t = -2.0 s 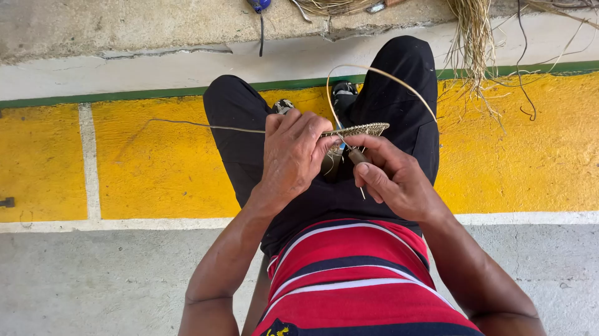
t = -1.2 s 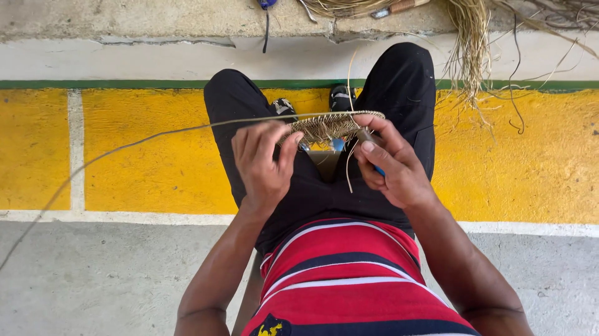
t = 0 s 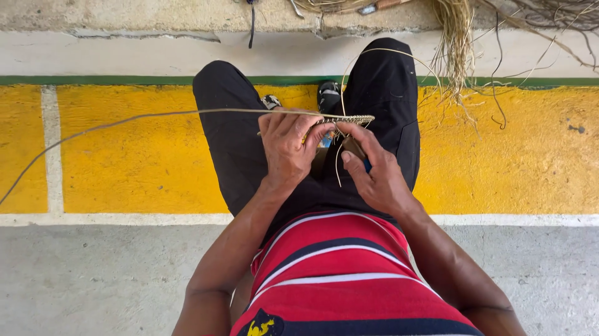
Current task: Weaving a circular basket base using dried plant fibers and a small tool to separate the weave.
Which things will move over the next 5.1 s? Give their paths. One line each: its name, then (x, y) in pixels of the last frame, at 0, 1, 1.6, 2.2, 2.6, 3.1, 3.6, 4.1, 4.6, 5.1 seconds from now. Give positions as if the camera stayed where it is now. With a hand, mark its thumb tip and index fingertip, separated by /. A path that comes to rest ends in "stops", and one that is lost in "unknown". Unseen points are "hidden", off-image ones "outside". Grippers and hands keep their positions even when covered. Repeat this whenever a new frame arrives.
round woven basket base: (320, 123) (327, 120) (326, 121) (324, 122) (321, 118) (322, 121) (324, 120) (317, 125) (312, 138) (320, 142)
blue-handled awl: (358, 152) (352, 152) (349, 153) (344, 151) (339, 145) (334, 147) (360, 130) (367, 130) (356, 118) (357, 128)
pale fiber weaving strand: (365, 51) (364, 50) (363, 53) (361, 50) (357, 44) (358, 43) (364, 47) (370, 51) (377, 55) (363, 62)
left hand: (332, 126)/(321, 116) (326, 125)/(321, 115) (325, 127)/(317, 117) (323, 128)/(318, 120) (319, 125)/(315, 114) (313, 128)/(308, 120) (295, 110)/(292, 94) (301, 120)/(299, 107) (295, 127)/(281, 112) (313, 138)/(309, 124)
right hand: (344, 153)/(343, 123) (340, 156)/(337, 124) (337, 156)/(335, 124) (335, 156)/(331, 124) (332, 152)/(327, 122) (329, 151)/(323, 122) (342, 129)/(352, 88) (345, 127)/(357, 87) (337, 120)/(344, 109) (338, 130)/(344, 117)

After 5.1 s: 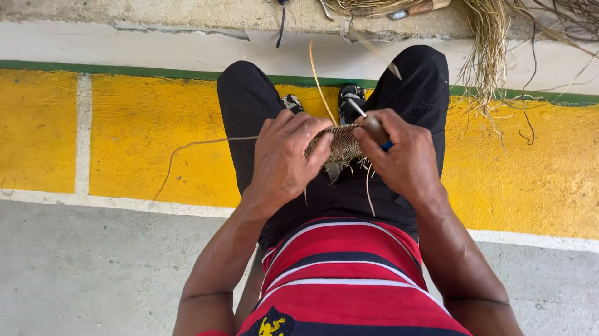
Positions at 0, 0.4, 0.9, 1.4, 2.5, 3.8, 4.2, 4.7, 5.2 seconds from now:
round woven basket base: (338, 144) (344, 135) (351, 145) (363, 140) (345, 165) (346, 139) stops
blue-handled awl: (377, 132) (361, 159) (363, 174) (385, 177) hidden (393, 205) stops
pale fiber weaving strand: (388, 63) (379, 84) (367, 110) (402, 92) (392, 87) (447, 73) (414, 52) (408, 61) (418, 111)
left hand: (331, 140)/(328, 124) (334, 136)/(325, 121) (343, 151)/(337, 143) (357, 155)/(355, 145) (348, 178)/(319, 173) (352, 111)/(370, 101) (355, 103)/(370, 93) (358, 102)/(374, 94) (356, 106)/(374, 99)
right hand: (356, 133)/(364, 119) (359, 165)/(356, 138) (364, 182)/(359, 156) (387, 172)/(369, 149) (368, 174)/(376, 165) (556, 86)/(548, 55) (382, 112)/(391, 107) (383, 104)/(388, 103) (382, 90)/(377, 85)

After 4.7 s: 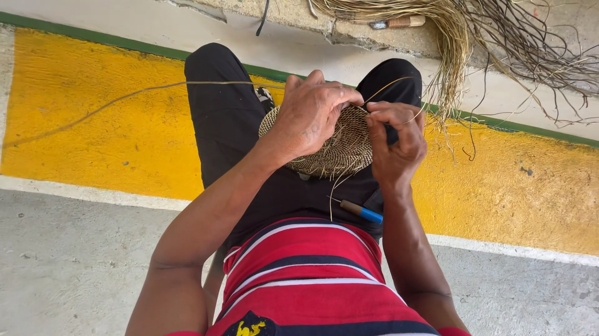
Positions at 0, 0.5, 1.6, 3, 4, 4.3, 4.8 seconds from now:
pale fiber weaving strand: (398, 79) (393, 126) (369, 49) (390, 85) (372, 117) (378, 55) (370, 87)
right hand: (368, 115)/(374, 114) (364, 102)/(360, 97) outside/(353, 5) (350, 116)/(357, 111) (357, 96)/(354, 92) (385, 45)/(378, 52) (361, 66)/(372, 86)

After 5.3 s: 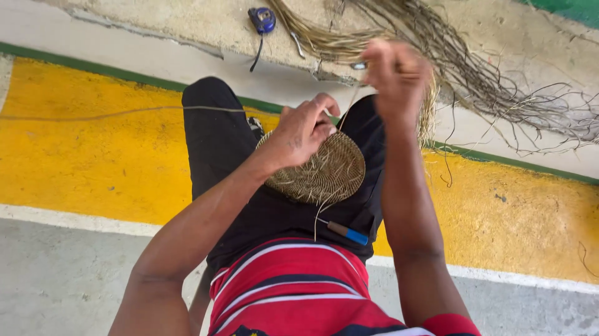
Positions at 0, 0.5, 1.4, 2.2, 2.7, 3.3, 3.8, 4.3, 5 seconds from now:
pale fiber weaving strand: (354, 97) (366, 94) (357, 140) (345, 122) (344, 115) (361, 92) (365, 107) (354, 141) (345, 118)
left hand: (334, 125)/(335, 113) (329, 128)/(339, 128) (327, 132)/(341, 128) (331, 132)/(344, 131) (335, 131)/(334, 134) (324, 130)/(335, 130) (326, 129)/(338, 128) stops
right hand: (380, 47)/(371, 64) (349, 136)/(355, 127) (358, 125)/(357, 126) (347, 110)/(339, 117) (357, 66)/(365, 94) (359, 132)/(367, 120) (345, 136)/(347, 133) (340, 129)/(336, 121) (349, 91)/(346, 110)

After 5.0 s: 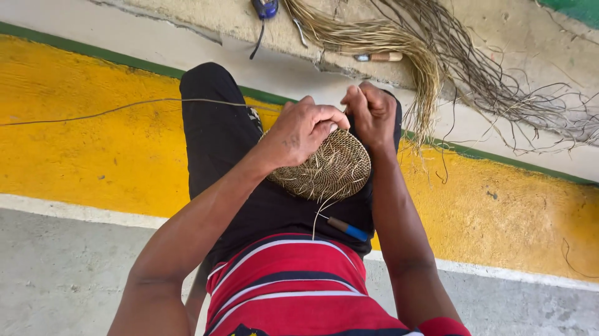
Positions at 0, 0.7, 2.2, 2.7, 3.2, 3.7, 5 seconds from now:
pale fiber weaving strand: (348, 112) (356, 101) (355, 150) (351, 133) (346, 116) (369, 109) (353, 149)
left hand: (335, 124)/(345, 124) (330, 122)/(333, 123) (338, 147)/(354, 146) (340, 140)/(351, 142) (341, 139)/(352, 141) (330, 137)/(342, 134) (334, 139)/(348, 141)
right hand: (353, 83)/(349, 103) (406, 124)/(386, 101) (350, 142)/(347, 136) (357, 118)/(349, 126) (353, 70)/(358, 97) (360, 147)/(373, 132) (344, 136)/(337, 129)

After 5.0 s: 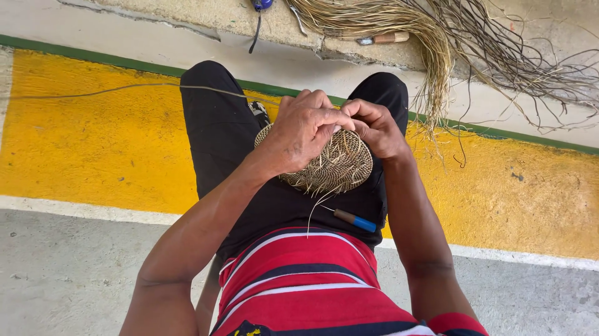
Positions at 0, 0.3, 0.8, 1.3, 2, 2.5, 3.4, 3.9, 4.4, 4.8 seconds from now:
round woven basket base: (322, 159) (320, 157) (323, 159) (318, 158) (312, 157) (314, 160) (317, 181) (327, 183) (327, 173) (328, 160)
pale fiber weaving strand: (358, 138) (349, 106) (354, 104) (359, 102) (356, 120) (350, 134) (342, 231) (353, 214) (365, 183) (378, 150)
left hand: (337, 129)/(351, 130) (337, 128)/(350, 129) (338, 124)/(349, 125) (329, 121)/(342, 120) (331, 118)/(344, 115) (328, 127)/(342, 124) (324, 210)/(313, 196) (332, 193)/(335, 178) (334, 169)/(340, 161) (348, 137)/(348, 138)
right hand: (349, 125)/(341, 119) (358, 99)/(351, 86) (348, 70)/(357, 93) (355, 135)/(365, 116) (339, 127)/(342, 125) (345, 135)/(349, 126) (345, 220)/(349, 205) (349, 208)/(350, 197) (351, 163)/(347, 162) (361, 134)/(360, 135)

